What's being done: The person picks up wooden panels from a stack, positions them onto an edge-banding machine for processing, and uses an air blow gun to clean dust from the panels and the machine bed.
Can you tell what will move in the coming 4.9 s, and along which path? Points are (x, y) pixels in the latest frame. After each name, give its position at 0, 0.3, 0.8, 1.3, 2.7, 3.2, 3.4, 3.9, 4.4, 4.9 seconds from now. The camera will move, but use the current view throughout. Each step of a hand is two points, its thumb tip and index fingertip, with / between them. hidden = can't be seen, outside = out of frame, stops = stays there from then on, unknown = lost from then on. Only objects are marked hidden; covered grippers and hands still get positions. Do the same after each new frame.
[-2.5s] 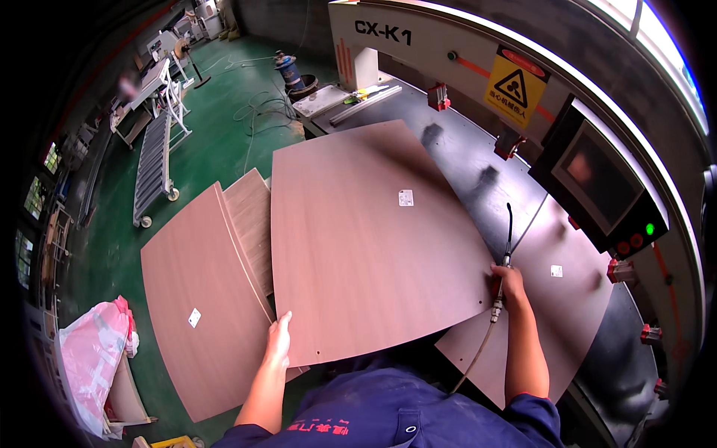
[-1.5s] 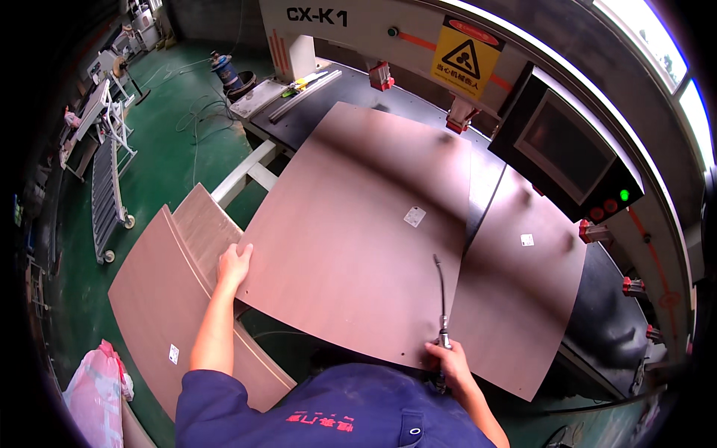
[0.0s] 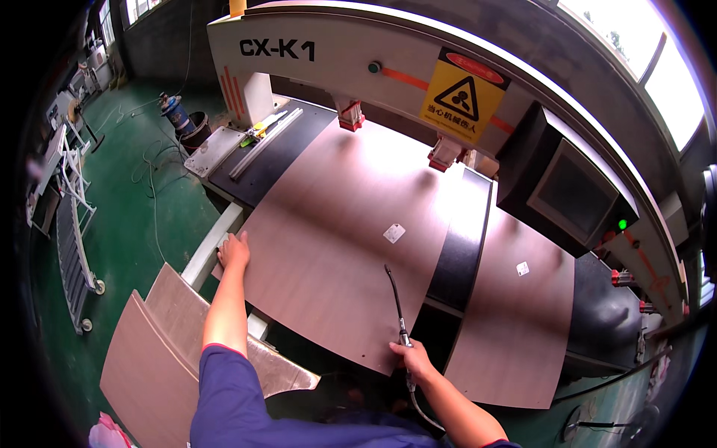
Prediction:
air blow gun with hose: (403, 332) (406, 332) (394, 322) (409, 322) (472, 368) (448, 356) (452, 354) (480, 370) (473, 371) (464, 367)
left hand: (246, 234)/(231, 236) (307, 307)/(298, 271) (318, 346)/(325, 314) (320, 344)/(325, 310) (319, 344)/(331, 305) (326, 345)/(335, 307) (344, 289)/(334, 260) (371, 100)/(361, 69) (368, 102)/(361, 72) (358, 216)/(350, 194)
right hand: (390, 342)/(399, 350) (391, 339)/(398, 347) (384, 334)/(388, 341) (396, 333)/(399, 334) (461, 379)/(461, 380) (436, 367)/(438, 370) (439, 365)/(441, 369) (466, 372)/(467, 376) (459, 377)/(461, 380) (452, 375)/(455, 378)

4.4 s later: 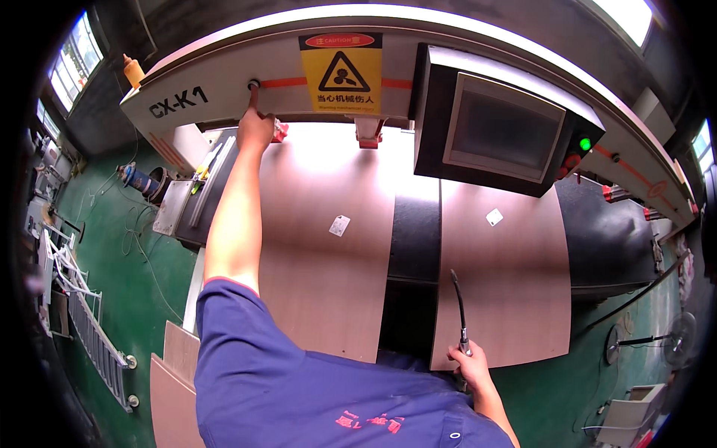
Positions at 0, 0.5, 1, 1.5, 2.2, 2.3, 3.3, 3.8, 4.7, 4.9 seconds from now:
air blow gun with hose: (464, 340) (453, 338) (435, 330) (433, 338) (458, 361) (465, 368) (504, 390) (505, 391) (531, 379) (532, 372)
left hand: (270, 115)/(255, 90) (306, 221)/(295, 202) (320, 266)/(293, 238) (323, 269)/(302, 249) (464, 349)/(463, 359) (466, 355)/(467, 365) (511, 378)/(509, 387) (510, 379)/(508, 386) (542, 368)/(537, 378) (542, 366)/(533, 371)
right hand: (450, 349)/(454, 352) (443, 350)/(448, 351) (428, 344)/(444, 354) (423, 347)/(434, 360) (472, 380)/(477, 366) (489, 384)/(488, 370) unknown

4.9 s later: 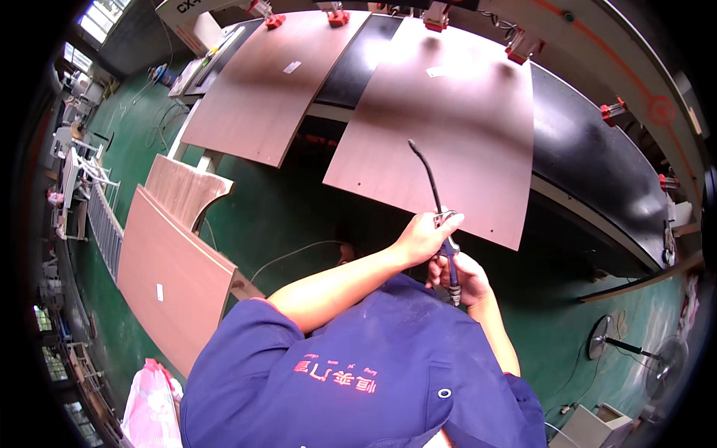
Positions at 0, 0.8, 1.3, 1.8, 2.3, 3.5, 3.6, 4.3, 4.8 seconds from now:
brown wooden panel with white label: (440, 121) (440, 121) (440, 121) (440, 121) (440, 121) (446, 125) (447, 125) (476, 149) (497, 154)
air blow gun with hose: (443, 227) (447, 275) (449, 276) (449, 275) (492, 307) (523, 257) (523, 257) (502, 285) (535, 330)
left hand: (457, 222)/(449, 231) (357, 202)/(359, 197) (373, 209)/(361, 194) (378, 211)/(371, 198) (361, 199)/(369, 198) (345, 155)/(330, 161) (346, 156)/(330, 162) (441, 263)/(431, 269) (474, 220)/(474, 230)
right hand: (458, 255)/(434, 258) (446, 290)/(448, 301) (446, 291)/(448, 301) (447, 292)/(448, 300) (484, 316)/(480, 327) (513, 262)/(503, 274) (512, 261)/(502, 272) (493, 282)/(488, 288) (529, 316)/(525, 320)

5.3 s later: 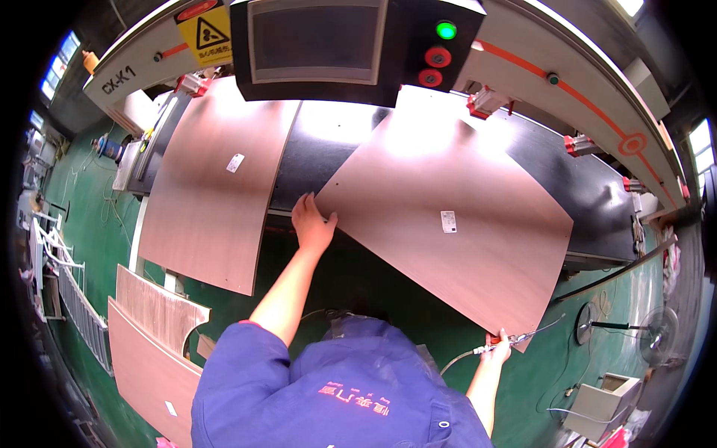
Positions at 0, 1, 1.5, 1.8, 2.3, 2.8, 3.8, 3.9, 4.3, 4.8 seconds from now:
brown wooden panel with white label: (454, 207) (478, 207) (484, 212) (490, 211) (503, 215) (555, 235) (577, 235) (581, 238) (585, 234) (585, 234)
air blow gun with hose: (510, 340) (516, 306) (513, 299) (518, 300) (525, 291) (561, 305) (569, 313) (566, 312) (532, 292) (462, 283)
left hand: (332, 213)/(312, 197) (382, 247)/(374, 227) (397, 274)/(397, 264) (390, 265)/(389, 252) (401, 256)/(401, 241) (478, 271)/(477, 261) (470, 296)/(463, 288) (440, 308)/(433, 302) (372, 315)/(368, 317) (218, 283)/(231, 279)
right hand: (503, 329)/(503, 332) (507, 300)/(504, 300) (503, 293)/(502, 294) (507, 295)/(505, 296) (512, 291)/(510, 295) (551, 301)/(548, 305) (567, 306)/(559, 310) (562, 308)/(555, 312) (527, 289)/(520, 299) (454, 291)/(456, 305)

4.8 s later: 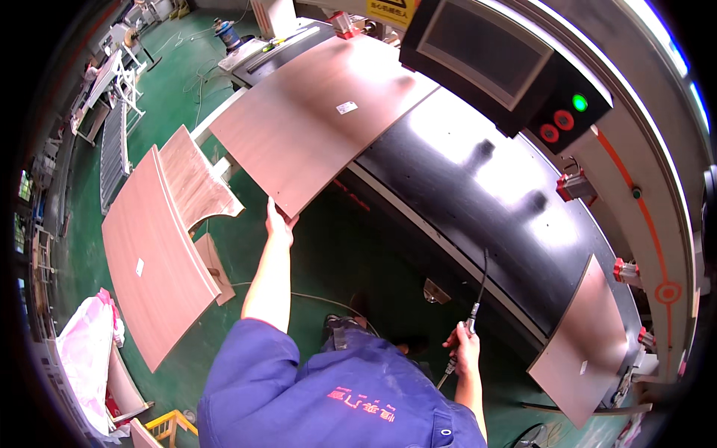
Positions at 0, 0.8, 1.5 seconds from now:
brown wooden panel with white label: (314, 121) (332, 153) (382, 195)
air blow gun with hose: (470, 321) (438, 281) (475, 281)
left hand: (271, 198)/(282, 200) (324, 243)/(315, 243) (323, 311)/(318, 296)
right hand: (461, 323)/(454, 335) (428, 285)/(428, 303) (464, 278)/(458, 291)

